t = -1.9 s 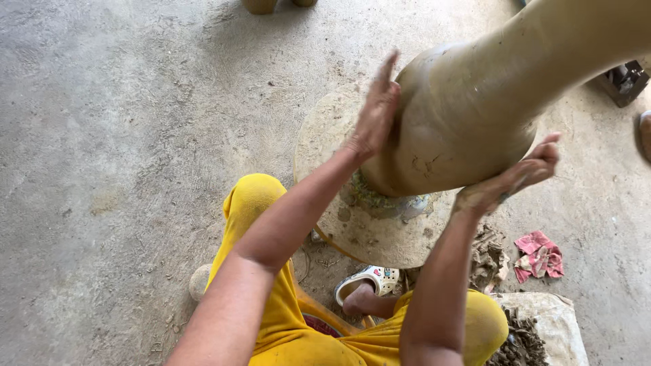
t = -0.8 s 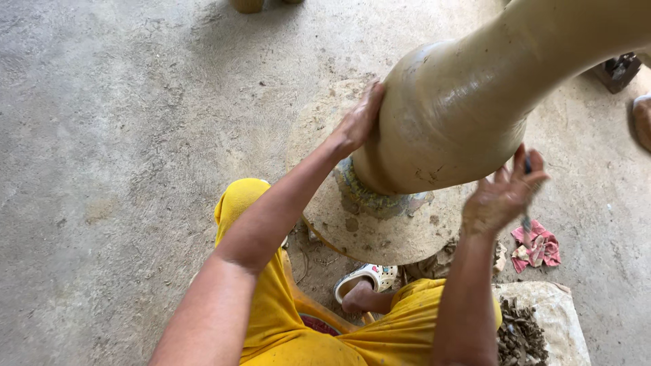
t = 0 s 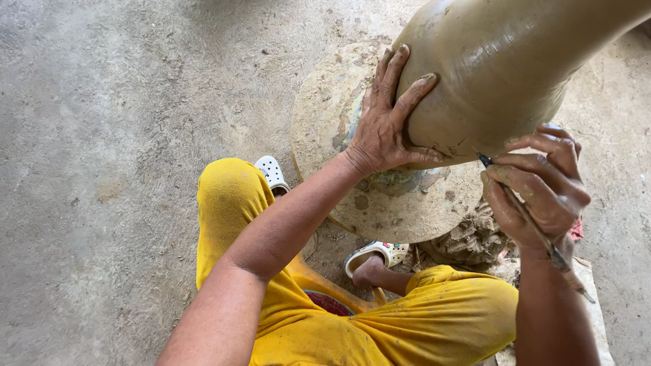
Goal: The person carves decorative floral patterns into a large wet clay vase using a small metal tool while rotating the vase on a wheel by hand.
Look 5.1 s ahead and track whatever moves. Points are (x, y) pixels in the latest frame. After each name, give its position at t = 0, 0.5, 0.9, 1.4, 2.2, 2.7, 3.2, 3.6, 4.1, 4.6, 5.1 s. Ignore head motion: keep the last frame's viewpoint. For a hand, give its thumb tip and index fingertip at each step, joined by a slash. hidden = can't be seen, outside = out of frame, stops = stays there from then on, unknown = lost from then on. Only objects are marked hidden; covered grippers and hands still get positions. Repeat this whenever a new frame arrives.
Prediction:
large wet clay vase: (490, 69) (489, 71) (491, 67) (491, 64) (489, 72) (486, 73) (491, 76) (486, 78) (484, 83) (481, 86) (467, 96)
small metal carving tool: (529, 222) (536, 207) (547, 194) (553, 177) (551, 153) (553, 153) (557, 197) (529, 203) (494, 203) (466, 209) (394, 245)
left hand: (444, 161)/(435, 77) (446, 162)/(435, 77) (446, 161)/(435, 75) (446, 159)/(435, 75) (444, 165)/(434, 78) (441, 164)/(434, 78) (440, 161)/(431, 75) (438, 167)/(430, 77) (440, 162)/(431, 76) (446, 165)/(432, 82) (393, 192)/(395, 185)
right hand: (488, 167)/(495, 174) (477, 152)/(489, 162) (480, 154)/(492, 156) (484, 149)/(496, 148) (490, 152)/(495, 149) (503, 148)/(512, 142) (508, 155)/(517, 155) (502, 167)/(514, 172) (492, 179)/(498, 188) (473, 184)/(473, 187) (389, 218)/(390, 214)

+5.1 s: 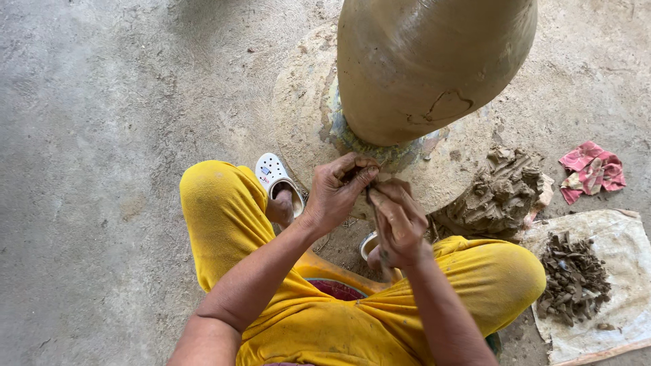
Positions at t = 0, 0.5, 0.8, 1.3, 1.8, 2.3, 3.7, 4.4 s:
large wet clay vase: (429, 53) (429, 53) (429, 58) (425, 63) (424, 65) stops
small metal carving tool: (380, 229) (460, 164) (476, 129) (476, 126) (463, 129) (455, 131) (450, 132) (444, 130)
left hand: (373, 173)/(376, 166) (353, 96)/(328, 75) (383, 119)/outside (379, 115)/outside (379, 118)/(324, 4) (380, 119)/(329, 8) (383, 117)/(339, 9) (391, 119)/(339, 17)
right hand: (372, 201)/(372, 198) (457, 163)/(457, 154) (482, 133)/(486, 129) (481, 128)/(482, 126) (464, 132)/(464, 130) (455, 139)/(459, 135) (444, 141)/(447, 137) (439, 139)/(441, 136)

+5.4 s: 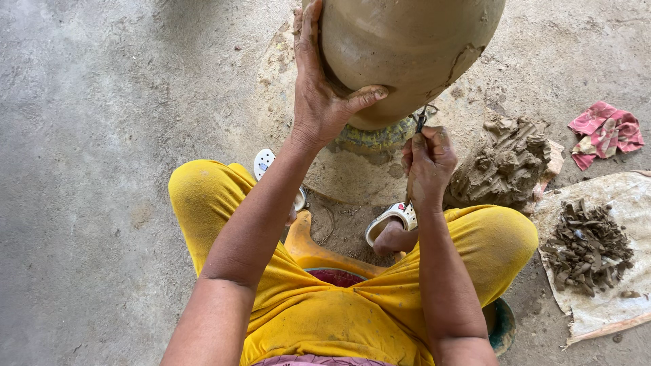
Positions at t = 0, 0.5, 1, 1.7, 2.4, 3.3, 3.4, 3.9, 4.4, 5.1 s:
large wet clay vase: (405, 46) (411, 43) (403, 43) (408, 40) (412, 41) (411, 35) (413, 35) (412, 36) (408, 27) (411, 23)
small metal carving tool: (418, 132) (424, 151) (423, 151) (413, 147) (425, 146) (432, 140) (428, 139) (425, 115) (468, 114) (504, 109)
left hand: (389, 101)/(312, 13) (397, 99)/(321, 13) (358, 57)/outside (386, 63)/outside (396, 68)/outside (400, 69)/outside (402, 68)/outside (400, 66)/outside (400, 73)/outside (405, 74)/outside
right hand: (418, 136)/(419, 135) (428, 137)/(427, 131) (428, 135)/(431, 125) (421, 125)/(424, 117) (430, 126)/(432, 119) (440, 115)/(440, 106) (435, 117)/(436, 108) (424, 125)/(432, 108) (477, 120)/(477, 113) (501, 71)/(495, 64)

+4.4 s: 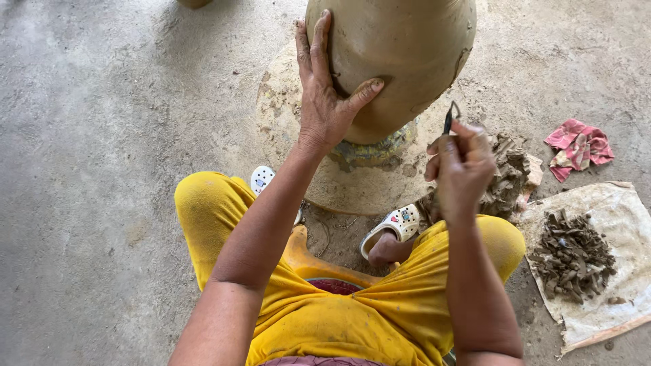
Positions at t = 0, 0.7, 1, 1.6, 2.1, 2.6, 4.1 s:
large wet clay vase: (393, 53) (394, 49) (394, 49) (395, 50) (396, 55) (395, 57) (377, 33)
small metal carving tool: (448, 127) (477, 122) (466, 121) (442, 123) (426, 122) (418, 118) (405, 191)
left hand: (386, 90)/(323, 21) (391, 92)/(328, 22) (393, 90)/(329, 21) (392, 90)/(329, 21) (386, 90)/(326, 21) (374, 87)/(320, 14) (330, 122)/(314, 109)
right hand: (455, 132)/(455, 127) (473, 89)/(467, 83) (462, 93)/(457, 87) (440, 117)/(439, 107) (432, 132)/(430, 118) (422, 142)/(427, 116) (402, 185)/(403, 178)

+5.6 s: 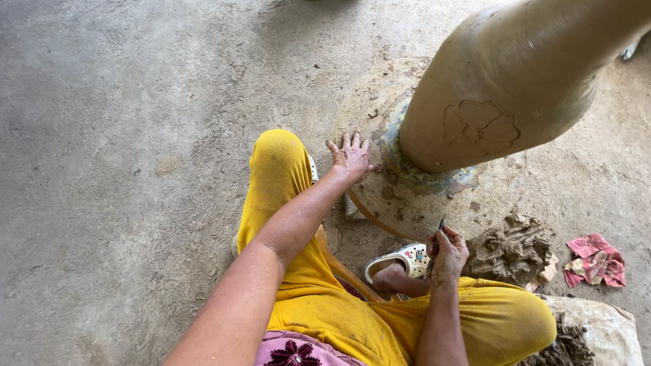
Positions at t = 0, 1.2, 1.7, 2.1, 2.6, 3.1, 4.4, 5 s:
large wet clay vase: (503, 81) (499, 106) (494, 102) (489, 112) (494, 125) (493, 125) (491, 130) (490, 128)
small metal carving tool: (436, 244) (497, 197) (493, 194) (486, 190) (484, 186) (483, 184) (475, 185) (466, 188)
round pottery wheel: (431, 153) (421, 167) (419, 166) (426, 163) (433, 165) stops
left hand: (376, 169)/(364, 139) (440, 83)/(449, 56) (395, 68)/(399, 56) (430, 101)/(404, 50) (461, 121)/(435, 60) (462, 123)/(440, 60) (462, 127)/(440, 66) (463, 125)/(434, 68)
right hand: (439, 229)/(441, 225) (496, 197)/(501, 190) (491, 196)/(498, 190) (484, 194)/(492, 188) (486, 192)/(491, 183) (485, 191)/(488, 181) (473, 191)/(476, 185) (462, 191)/(465, 183)

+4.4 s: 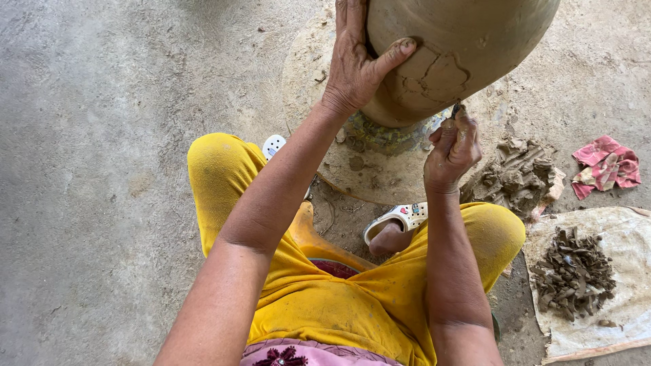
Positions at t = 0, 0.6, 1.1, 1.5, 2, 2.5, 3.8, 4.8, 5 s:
large wet clay vase: (454, 43) (452, 41) (452, 38) (457, 37) (457, 35) (462, 22) (451, 43) stops
small metal carving tool: (455, 112) (445, 119) (423, 142) (425, 145) (424, 145) (427, 144) (444, 119) (448, 118) (449, 118)
left hand: (417, 51)/outside (418, 48)/outside (419, 45)/outside (425, 47)/outside (429, 52)/outside (435, 53)/outside (408, 45)/outside (430, 36)/outside (430, 36)/outside
right hand: (453, 120)/(455, 112) (441, 124)/(442, 114) (435, 125)/(436, 116) (438, 124)/(440, 118) (439, 122)/(440, 118) (444, 121)/(444, 115) (446, 128)/(446, 117) (450, 129)/(455, 118) (452, 125)/(456, 114)

